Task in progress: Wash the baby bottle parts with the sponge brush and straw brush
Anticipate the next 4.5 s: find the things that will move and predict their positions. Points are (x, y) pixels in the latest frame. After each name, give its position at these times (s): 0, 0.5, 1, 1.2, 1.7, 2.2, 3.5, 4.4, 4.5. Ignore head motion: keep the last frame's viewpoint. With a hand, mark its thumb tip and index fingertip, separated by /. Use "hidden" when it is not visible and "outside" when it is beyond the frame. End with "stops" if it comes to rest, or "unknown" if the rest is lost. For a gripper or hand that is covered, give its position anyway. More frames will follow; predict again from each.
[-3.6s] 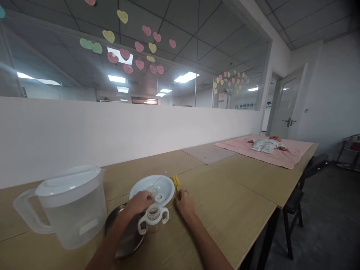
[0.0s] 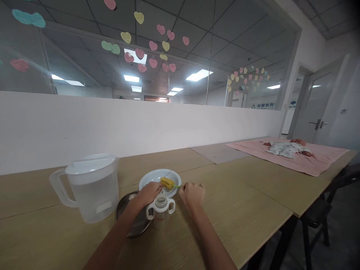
yellow sponge brush with green handle: (172, 184) (172, 183) (175, 176) (174, 175) (171, 175) (170, 179) (170, 178) (174, 175) (173, 174)
clear dome bottle cap: (161, 182) (161, 182) (161, 182) (161, 182) (152, 172) (155, 171) (155, 173) (135, 199) (135, 198)
right hand: (185, 186)/(185, 191) (185, 185)/(184, 189) (188, 185)/(185, 184) (188, 184)/(185, 185) (187, 184)/(183, 186) (187, 188)/(182, 188) (187, 177)/(184, 184) (190, 175)/(189, 181) (190, 175)/(189, 181)

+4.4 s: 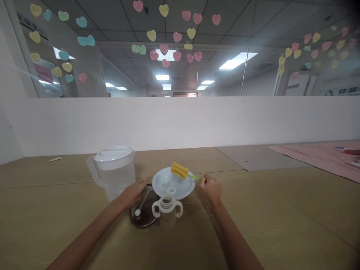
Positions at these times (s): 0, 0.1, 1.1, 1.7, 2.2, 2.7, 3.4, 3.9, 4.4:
clear dome bottle cap: (144, 191) (144, 190) (163, 167) (141, 194) (140, 192) stops
white bottle collar ring: (171, 191) (171, 191) (171, 191) (171, 191) (171, 191) (173, 190) (168, 171) (165, 168) (147, 205)
left hand: (141, 194)/(153, 182) (143, 195)/(156, 181) (170, 170)/(170, 164) (149, 188)/(152, 182) (151, 197)/(155, 189) (176, 190)/(177, 191) (171, 174)/(168, 163) (165, 173)/(167, 162) (152, 198)/(155, 188)

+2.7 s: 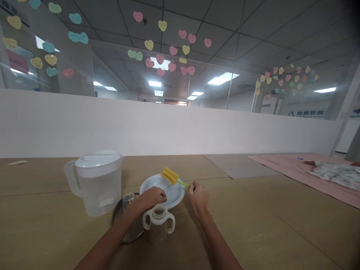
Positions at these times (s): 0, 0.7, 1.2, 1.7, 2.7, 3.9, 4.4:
yellow sponge brush with green handle: (177, 179) (179, 180) (179, 181) (179, 181) (184, 177) (168, 186) (171, 189)
baby bottle with white handles: (159, 223) (159, 223) (159, 223) (159, 223) (169, 206) (148, 183) (153, 184)
white bottle collar ring: (163, 200) (160, 179) (157, 175) (135, 217) stops
left hand: (167, 200)/(167, 200) (163, 182)/(160, 171) (157, 181)/(159, 169) (140, 208)/(144, 198) (169, 217)/(174, 187) (153, 185)/(165, 174) (161, 188)/(171, 183)
right hand: (195, 185)/(193, 190) (196, 185)/(193, 191) (197, 187)/(194, 192) (198, 187)/(195, 192) (200, 185)/(196, 190) (181, 186)/(186, 195) (181, 186)/(184, 195)

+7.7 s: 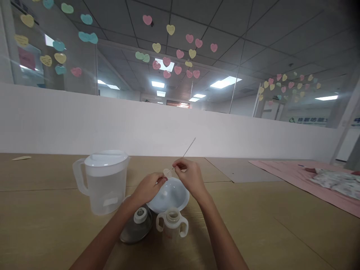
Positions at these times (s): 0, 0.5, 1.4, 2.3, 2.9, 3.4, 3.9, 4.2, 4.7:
thin wire straw brush: (186, 152) (185, 153) (186, 153) (181, 163) (182, 164) (184, 163) (185, 162) (193, 162) (202, 159)
clear bottle straw with white weight: (166, 175) (167, 177) (166, 173) (170, 179) (172, 178) (168, 170) (175, 170) (179, 174) (174, 175)
left hand: (167, 178)/(167, 185) (169, 176)/(170, 182) (168, 173)/(173, 173) (171, 180)/(173, 187) (173, 180)/(175, 187) (170, 174)/(171, 180) (176, 173)/(177, 180) (178, 176)/(179, 185) (173, 176)/(174, 185)
right hand: (178, 167)/(173, 166) (178, 166)/(174, 167) (179, 167)/(172, 168) (192, 159)/(189, 146) (193, 158)/(189, 151) (173, 169)/(167, 166) (192, 156)/(192, 150) (203, 154)/(205, 148) (210, 155)/(212, 150)

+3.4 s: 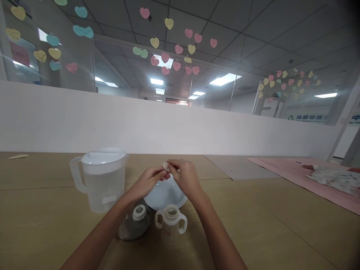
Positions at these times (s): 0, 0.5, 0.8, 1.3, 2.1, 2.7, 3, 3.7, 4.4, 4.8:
thin wire straw brush: (180, 160) (182, 159) (191, 159) (200, 157) (165, 196) (156, 193) stops
clear bottle straw with white weight: (166, 168) (173, 168) (177, 171) (172, 173) (164, 173) (172, 184) (177, 201) (177, 185) (169, 188) (168, 190)
white bottle collar ring: (139, 212) (139, 212) (139, 212) (139, 212) (139, 212) (139, 212) (138, 214) (133, 199) (150, 174) (151, 172)
left hand: (168, 171)/(170, 178) (174, 170)/(175, 177) (176, 174)/(177, 183) (171, 174)/(172, 183) (166, 177)/(167, 179) (146, 205)/(143, 201) (141, 209)/(142, 206) (131, 194)/(136, 194) (149, 170)/(153, 173) (150, 167)/(156, 170)
right hand: (171, 166)/(165, 164) (190, 153)/(191, 147) (202, 152)/(203, 146) (208, 152)/(211, 148) (164, 181)/(159, 177) (173, 183)/(171, 182) (175, 191)/(172, 192) (171, 173)/(169, 174) (166, 183)/(164, 183) (167, 182)/(165, 184)

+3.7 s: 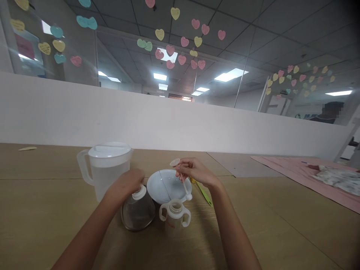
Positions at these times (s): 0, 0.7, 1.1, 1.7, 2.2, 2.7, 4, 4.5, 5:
clear bottle straw with white weight: (183, 180) (174, 182) (174, 184) (175, 207) (175, 207) (175, 207) (175, 204) hidden hidden
white bottle collar ring: (139, 192) (156, 168) (157, 166) (161, 160) (179, 164) (180, 167) (190, 195) (182, 201) (178, 206)
clear silicone bottle nipple: hidden hidden hidden hidden hidden (181, 168) (188, 183) (181, 191) (177, 196)
left hand: (136, 187)/(141, 187) (154, 165)/(158, 167) (156, 162)/(161, 165) (157, 159)/(166, 153) (173, 165)/(178, 155) (174, 168)/(179, 164) (178, 205)/(180, 201) (173, 210)/(175, 202) (171, 224)/(175, 210)
right hand: (176, 168)/(174, 169) (172, 177)/(169, 177) (173, 176)/(170, 178) (178, 194)/(169, 182) (169, 171)/(165, 163) (177, 166)/(172, 162) (186, 196)/(184, 186) (183, 199)/(180, 194) (181, 200)/(173, 204)

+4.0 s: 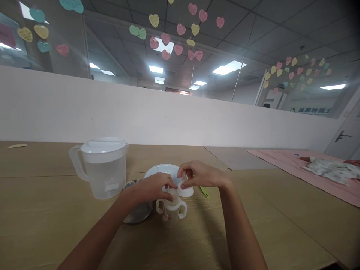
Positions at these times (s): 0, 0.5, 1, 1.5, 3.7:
clear dome bottle cap: (130, 186) (130, 186) (130, 186) (130, 186) (175, 190)
white bottle collar ring: (186, 189) (178, 195) (174, 200) stops
clear silicone bottle nipple: (184, 178) (178, 185) (174, 190) (174, 187) hidden
left hand: (174, 199)/(177, 195) (170, 204)/(172, 197) (168, 217)/(171, 204) (167, 218)/(175, 202) (173, 199)/(177, 185)
right hand: (182, 190)/(180, 181) (179, 193)/(176, 188) (177, 194)/(169, 198) (170, 193)/(174, 196) unknown

